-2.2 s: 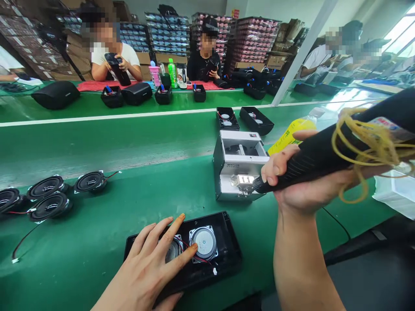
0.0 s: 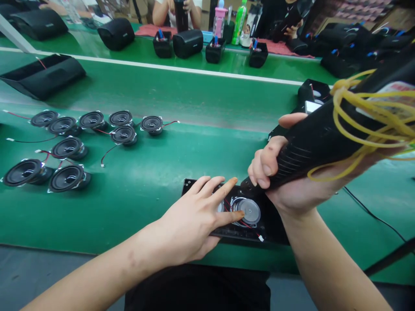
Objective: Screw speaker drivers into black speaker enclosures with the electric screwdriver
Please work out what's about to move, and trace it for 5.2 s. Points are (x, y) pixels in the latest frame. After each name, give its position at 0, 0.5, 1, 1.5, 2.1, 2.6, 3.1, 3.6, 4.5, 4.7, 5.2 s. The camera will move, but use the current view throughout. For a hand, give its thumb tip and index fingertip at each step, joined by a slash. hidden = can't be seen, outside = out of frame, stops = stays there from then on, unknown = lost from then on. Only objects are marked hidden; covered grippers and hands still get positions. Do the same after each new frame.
black electric screwdriver with yellow rubber bands: (331, 134) (318, 134) (331, 131) (340, 131) hidden hidden hidden (375, 100) (327, 116) (327, 119) (306, 141)
black speaker enclosure with two drivers: (233, 213) (234, 214) (235, 212) (231, 214) (238, 210) (244, 210) (238, 215) (242, 215) (240, 216) stops
left hand: (217, 236)/(245, 214) (219, 236)/(245, 215) (219, 234)/(245, 215) (214, 232)/(246, 216) (226, 227)/(254, 217) (221, 214)/(245, 202) (212, 212)/(219, 196) (219, 216)/(221, 198) (220, 216)/(221, 197) (219, 215)/(221, 197) (217, 214)/(222, 195)

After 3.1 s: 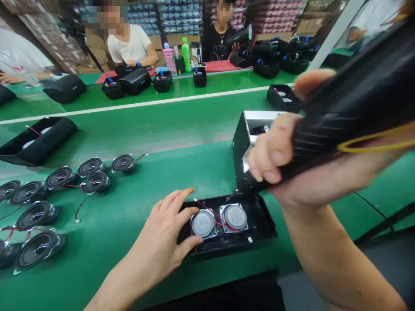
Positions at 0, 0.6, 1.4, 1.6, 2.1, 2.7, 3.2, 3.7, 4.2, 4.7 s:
black electric screwdriver with yellow rubber bands: (347, 117) (232, 132) (220, 142) (221, 144) (220, 160) hidden outside outside outside (410, 109)
left hand: (196, 231)/(199, 213) (203, 233)/(201, 215) (203, 233)/(201, 214) (203, 233)/(201, 214) (201, 232)/(202, 212) (196, 231)/(201, 212) (191, 239)/(201, 220) (197, 239)/(207, 221) (195, 241)/(204, 224) (192, 245)/(205, 224)

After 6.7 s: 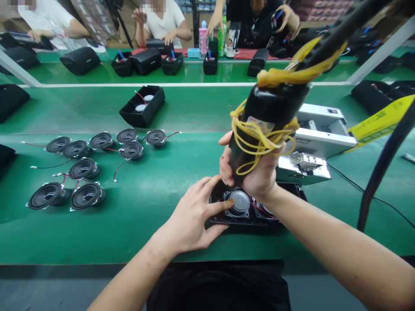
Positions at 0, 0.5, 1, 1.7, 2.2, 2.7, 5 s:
black electric screwdriver with yellow rubber bands: (259, 130) (253, 138) hidden outside outside (412, 182) hidden
black speaker enclosure with two drivers: (253, 207) (256, 208) (238, 204) (244, 204) stops
left hand: (225, 223)/(235, 202) (221, 223)/(235, 205) (205, 214)/(217, 195) (271, 227)/(274, 218) (245, 204)/(262, 206) (245, 205)/(264, 205) (240, 223)/(252, 201)

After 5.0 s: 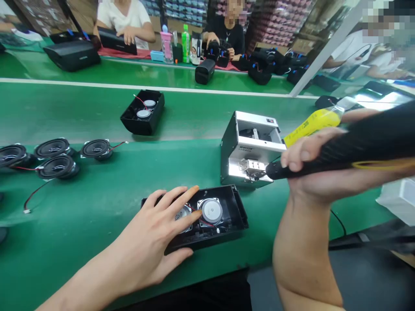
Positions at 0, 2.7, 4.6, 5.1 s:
black electric screwdriver with yellow rubber bands: hidden (225, 211) hidden (244, 226)

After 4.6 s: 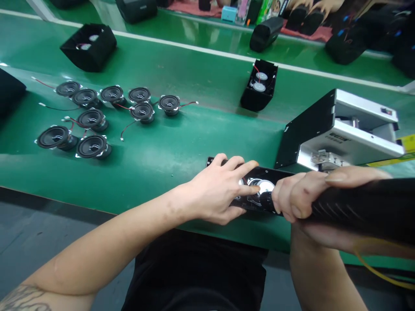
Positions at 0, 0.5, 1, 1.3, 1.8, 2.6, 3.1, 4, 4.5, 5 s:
black electric screwdriver with yellow rubber bands: hidden (385, 204) hidden hidden hidden hidden hidden hidden hidden (398, 180)
black speaker enclosure with two drivers: (253, 188) (247, 187) (243, 191) (243, 190) (244, 190) (243, 189) (243, 189) (247, 189) (249, 187) (244, 187)
left hand: (243, 207)/(260, 190) (244, 213)/(261, 191) (214, 198)/(239, 180) (217, 193)/(237, 179) (217, 194)/(238, 180) (215, 194)/(236, 180) (217, 193)/(237, 179) (219, 198)/(236, 183) (226, 204)/(239, 183) (227, 203)/(240, 182)

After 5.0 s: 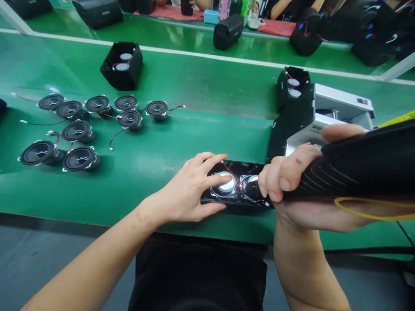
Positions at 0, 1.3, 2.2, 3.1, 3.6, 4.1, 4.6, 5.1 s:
black electric screwdriver with yellow rubber bands: (360, 168) (337, 184) hidden hidden hidden hidden hidden (262, 150)
black speaker enclosure with two drivers: (237, 186) (236, 185) (237, 186) (237, 187) (238, 187) (238, 189) (239, 187) (226, 186)
left hand: (221, 203)/(233, 181) (223, 206)/(231, 182) (217, 200)/(231, 182) (212, 196)/(230, 180) (213, 196)/(230, 180) (205, 201)/(226, 182) (214, 208)/(223, 182) (216, 207)/(223, 184)
right hand: (386, 198)/(334, 130) (341, 219)/(313, 157) unknown

